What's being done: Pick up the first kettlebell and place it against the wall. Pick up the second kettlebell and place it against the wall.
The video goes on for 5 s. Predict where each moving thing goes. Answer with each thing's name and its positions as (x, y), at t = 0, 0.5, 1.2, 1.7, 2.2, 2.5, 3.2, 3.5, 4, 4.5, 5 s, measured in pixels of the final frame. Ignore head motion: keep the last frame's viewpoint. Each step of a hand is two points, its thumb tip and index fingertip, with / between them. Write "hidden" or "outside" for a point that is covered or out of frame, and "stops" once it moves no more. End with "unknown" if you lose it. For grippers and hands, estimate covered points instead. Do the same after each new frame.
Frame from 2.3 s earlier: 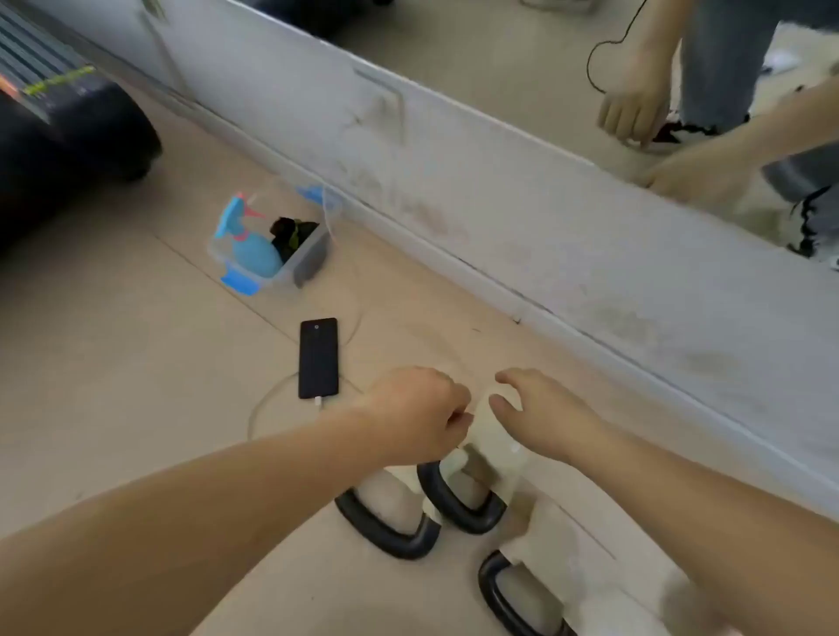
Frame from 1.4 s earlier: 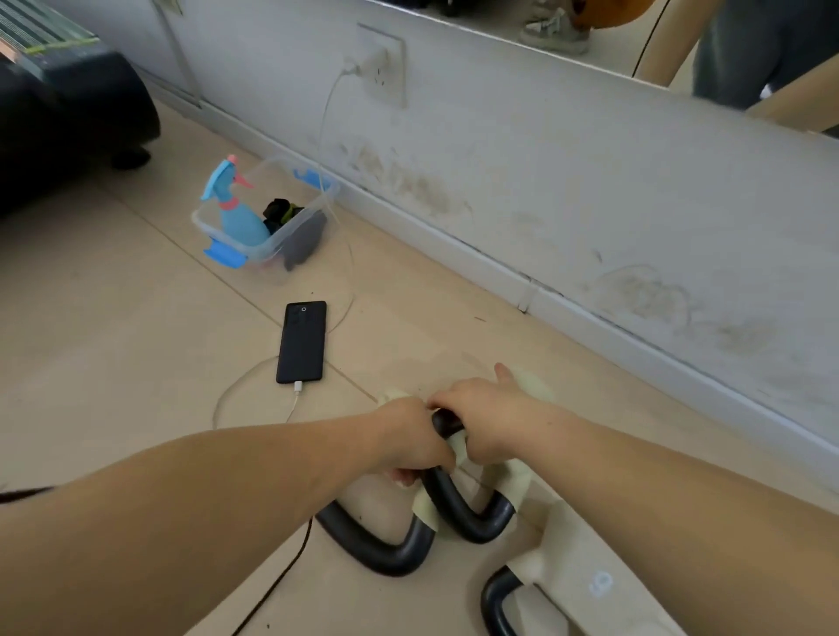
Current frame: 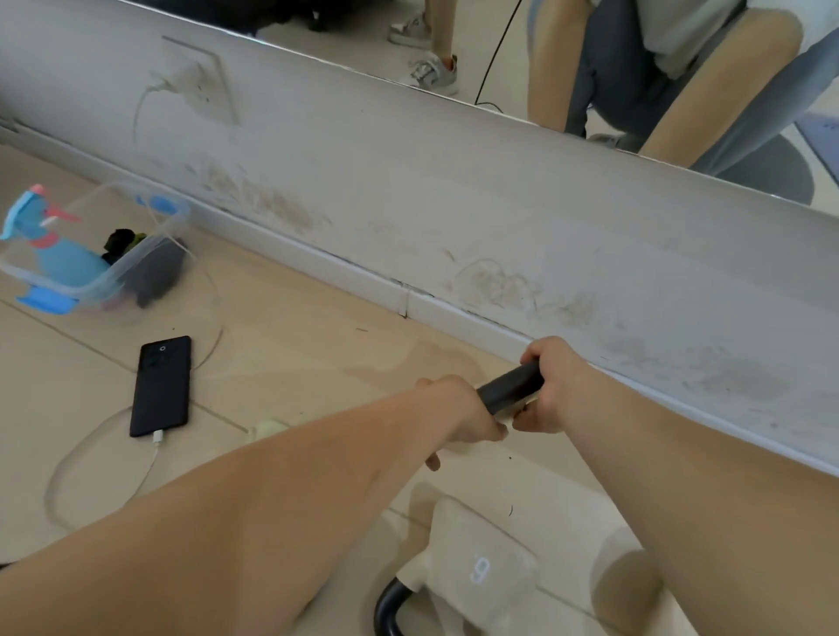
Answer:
large pale yellow kettlebell with black handle: (505, 399) (427, 381) (366, 311) (367, 304) (359, 312) stops
large pale green kettlebell marked 8: (271, 435) (271, 435) (271, 435) (271, 435) (244, 507) (248, 512) (310, 462) (357, 427) (403, 418) (407, 340) (410, 322)
left hand: (509, 431)/(463, 414) (401, 418)/(400, 407) (347, 319)/(338, 324) (360, 337)/(347, 327) (200, 546)/(175, 530) (201, 528)/(190, 520) (295, 500)/(282, 491) (361, 448)/(344, 436) (424, 475)/(387, 466) (428, 385)/(415, 374) (446, 353)/(425, 354)
right hand: (514, 374)/(524, 377) (428, 342)/(446, 345) (356, 254)/(374, 272) (358, 235)/(371, 276) (272, 413)/(307, 432) (278, 447)/(301, 420) (338, 437)/(331, 421) (420, 342)/(430, 368) (408, 366)/(420, 380) (430, 307)/(436, 298) (424, 297)/(433, 292)

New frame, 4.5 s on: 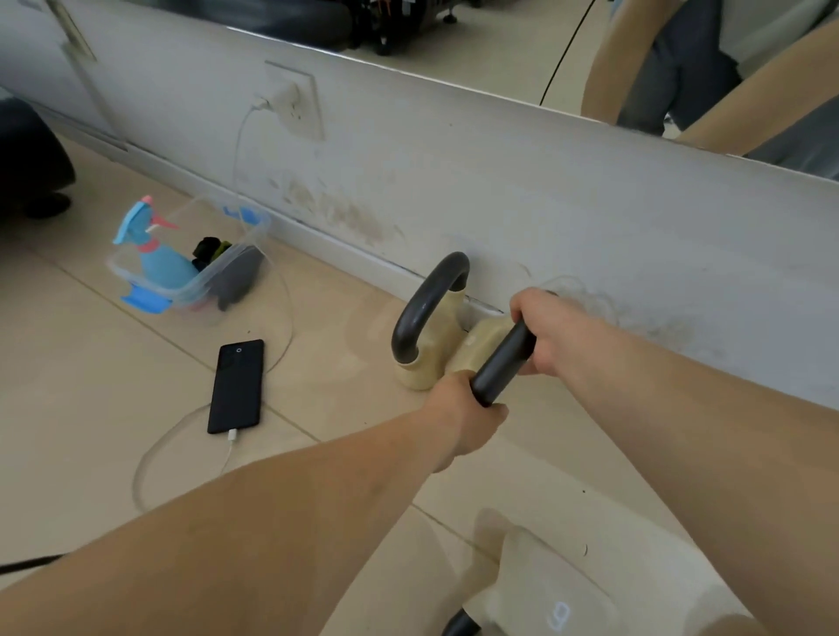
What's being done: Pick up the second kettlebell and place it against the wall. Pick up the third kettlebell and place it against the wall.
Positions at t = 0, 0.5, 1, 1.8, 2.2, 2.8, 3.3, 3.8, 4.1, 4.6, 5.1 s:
cream kettlebell marked 6: (540, 601) (540, 601) (540, 601) (540, 601) (540, 601) (540, 601) (540, 601) outside (551, 592) (627, 547) (585, 417)
left hand: (508, 406)/(492, 392) (523, 373)/(500, 372) (515, 383)/(504, 374) (486, 372)/(483, 363) (491, 377)/(486, 369) (485, 385)/(471, 378) (480, 415)/(464, 406) (467, 628)/(462, 603) (529, 564)/(521, 534) outside (596, 459)/(592, 456)
right hand: (511, 323)/(516, 315) (501, 312)/(509, 308) (499, 325)/(499, 317) (487, 315)/(490, 307) (490, 319)/(494, 309) (483, 311)/(492, 310) (515, 304)/(507, 328) (516, 579)/(489, 530) (533, 552)/(516, 523) (574, 478)/(615, 509) (586, 375)/(601, 389)

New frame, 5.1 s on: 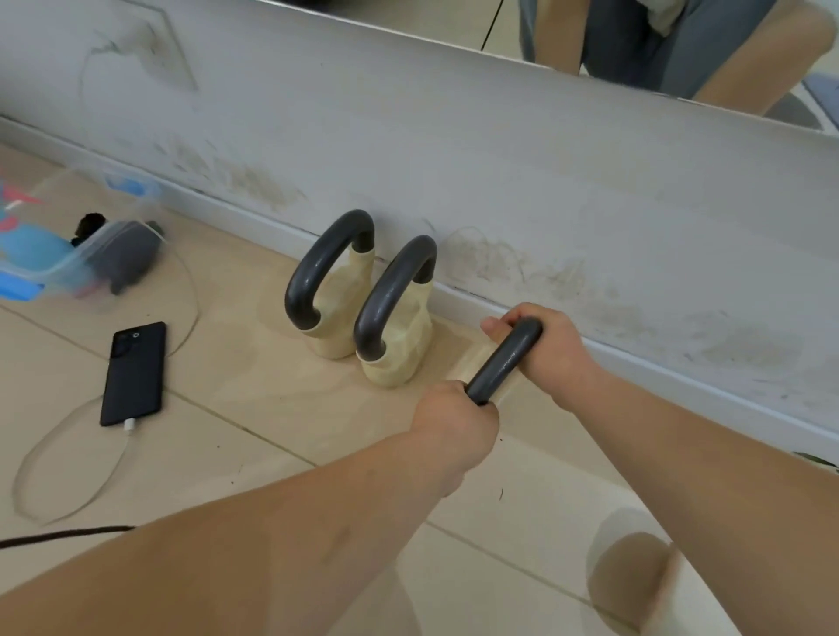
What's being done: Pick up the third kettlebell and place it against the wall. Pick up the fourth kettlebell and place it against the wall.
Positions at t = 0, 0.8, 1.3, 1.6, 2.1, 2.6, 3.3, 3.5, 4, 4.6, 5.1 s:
cream kettlebell marked 6: (494, 367) (479, 339) (461, 332) (463, 336) (464, 338) (460, 335) (464, 335) (463, 336) (457, 350) stops
small cream kettlebell with black handle: (695, 606) (695, 606) (695, 606) (695, 606) (695, 606) (695, 606) (695, 606) (695, 606) (695, 606) outside (773, 606)
left hand: (490, 404)/(489, 402) (469, 362)/(465, 368) (477, 349)/(470, 359) (470, 368)/(475, 355) (456, 365)/(464, 359) (463, 363)/(469, 356) (466, 359)/(466, 357) (462, 364)/(462, 352) (532, 489)/(529, 497) outside/(742, 619) outside
right hand: (484, 324)/(498, 336) (497, 282)/(487, 315) (456, 303)/(464, 303) (457, 301)/(463, 302) (463, 302)/(467, 307) (453, 298)/(457, 301) (454, 298)/(460, 304) (454, 298)/(460, 301) (605, 427)/(600, 444) (787, 583)/outside (732, 510)/(718, 539)

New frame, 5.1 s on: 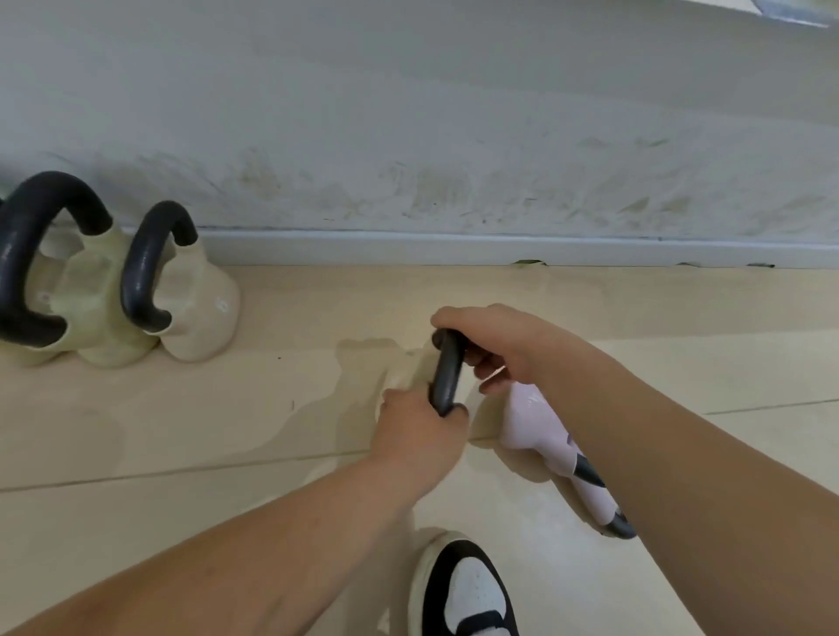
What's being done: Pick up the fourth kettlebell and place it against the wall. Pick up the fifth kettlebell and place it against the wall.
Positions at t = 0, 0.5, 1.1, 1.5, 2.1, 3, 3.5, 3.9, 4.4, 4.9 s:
small cream kettlebell with black handle: (446, 378) (401, 364) (243, 302) (229, 273) (249, 272) (253, 272) (263, 288) stops
small pink kettlebell with black handle: (544, 426) (544, 426) (544, 426) (544, 426) (544, 426) (544, 426) (544, 426) (572, 420) (511, 391) (449, 379)
left hand: (464, 408)/(453, 419) (412, 407)/(417, 400) (268, 349)/(268, 352) (260, 300)/(271, 305) (270, 305)/(270, 306) (280, 285)/(269, 301) (422, 390)/(419, 400) (555, 444)/(557, 437) (538, 431)/(518, 429) (470, 416)/(469, 425)
right hand: (433, 323)/(440, 350) (389, 327)/(411, 336) (255, 271)/(271, 288) (225, 238)/(241, 241) (237, 238)/(254, 237) (216, 191)/(243, 240) (484, 350)/(481, 371) (606, 395)/(611, 418) (504, 343)/(515, 367) (450, 348)/(459, 354)

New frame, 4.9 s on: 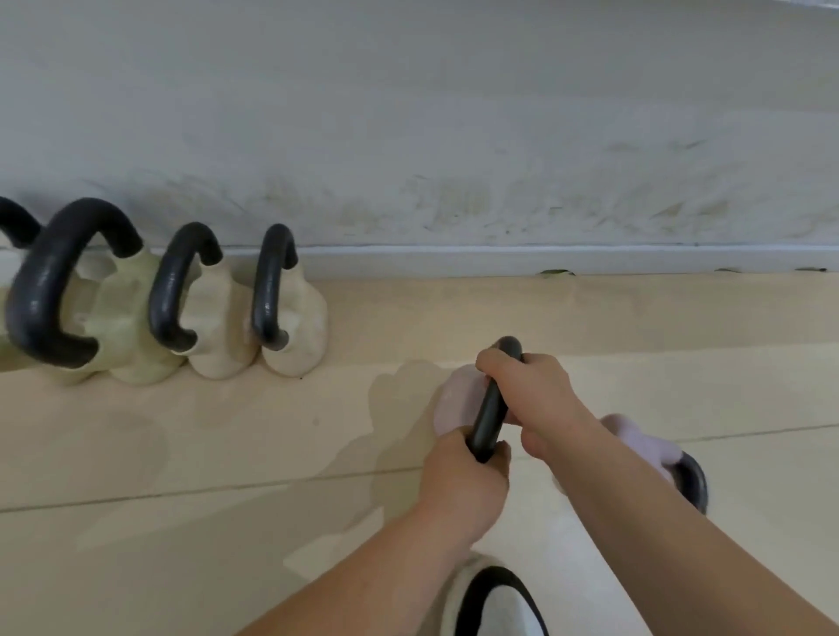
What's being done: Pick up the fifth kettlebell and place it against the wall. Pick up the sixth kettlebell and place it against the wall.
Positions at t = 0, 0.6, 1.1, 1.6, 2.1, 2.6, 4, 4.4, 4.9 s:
small pink kettlebell with black handle: (477, 400) (372, 323) (353, 305) (353, 301) (353, 302) stops
small pink kettlebell with black handle: (649, 459) hidden hidden hidden hidden hidden (588, 431) (463, 340) (409, 300)
left hand: (500, 438)/(498, 448) (392, 348)/(389, 361) (364, 316)/(361, 295) (372, 325)/(368, 316) (368, 328)/(368, 316) (379, 386)/(380, 389) (608, 485)/(597, 492) (475, 384)/(473, 403) (447, 334)/(444, 346)
right hand: (478, 366)/(487, 372) (360, 281)/(374, 295) (337, 262)/(347, 267) (335, 263)/(348, 263) (337, 263)/(347, 266) (420, 309)/(421, 329) (575, 407)/(581, 426) (464, 331)/(467, 341) (414, 276)/(423, 294)

